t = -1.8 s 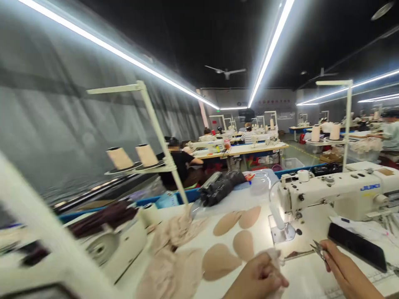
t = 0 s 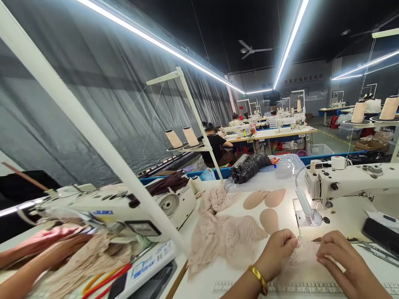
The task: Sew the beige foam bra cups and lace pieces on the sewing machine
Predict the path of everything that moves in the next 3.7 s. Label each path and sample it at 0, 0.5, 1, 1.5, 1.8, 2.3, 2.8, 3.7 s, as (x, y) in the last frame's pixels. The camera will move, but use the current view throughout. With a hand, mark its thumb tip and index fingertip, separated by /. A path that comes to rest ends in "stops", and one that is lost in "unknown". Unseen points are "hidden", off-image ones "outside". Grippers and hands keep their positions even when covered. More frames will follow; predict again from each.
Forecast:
beige lace piece: (303, 260) (303, 259) (309, 256) (314, 259) (304, 251) (283, 221) (282, 222) (288, 215)
beige foam bra cup: (269, 220) (269, 220) (288, 216) (310, 240) (300, 234) (304, 234) (309, 235) (309, 233)
left hand: (300, 239)/(296, 248) (288, 245)/(294, 239) (287, 221)/(289, 220) (318, 263)/(309, 234) (296, 245)/(295, 236) (298, 246)/(296, 246) (301, 238)/(301, 241) (310, 232)/(308, 229)
right hand: (322, 256)/(320, 264) (311, 228)/(313, 237) (317, 220)/(314, 223) (317, 241)/(313, 231) (314, 235)/(309, 230) (309, 236)/(307, 244) (321, 235)/(313, 240) (323, 231)/(312, 230)

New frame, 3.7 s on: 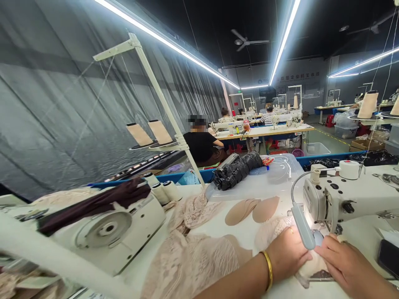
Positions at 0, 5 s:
beige lace piece: (284, 234) (324, 264)
beige foam bra cup: (311, 265) (325, 272)
left hand: (312, 259)/(308, 255) outside/(317, 282)

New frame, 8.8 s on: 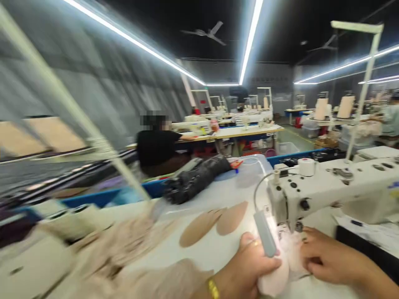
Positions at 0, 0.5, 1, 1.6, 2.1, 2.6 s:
beige lace piece: (293, 253) (286, 258) (285, 254) (284, 251) stops
beige foam bra cup: (276, 278) (278, 275) (278, 271) stops
left hand: (281, 280)/(282, 267) (271, 274)/(277, 269) unknown
right hand: (307, 262)/(305, 275) (292, 253)/(282, 249) (295, 249)/(283, 247) (295, 247)/(285, 243) (296, 245)/(288, 240) (298, 245)/(290, 240)

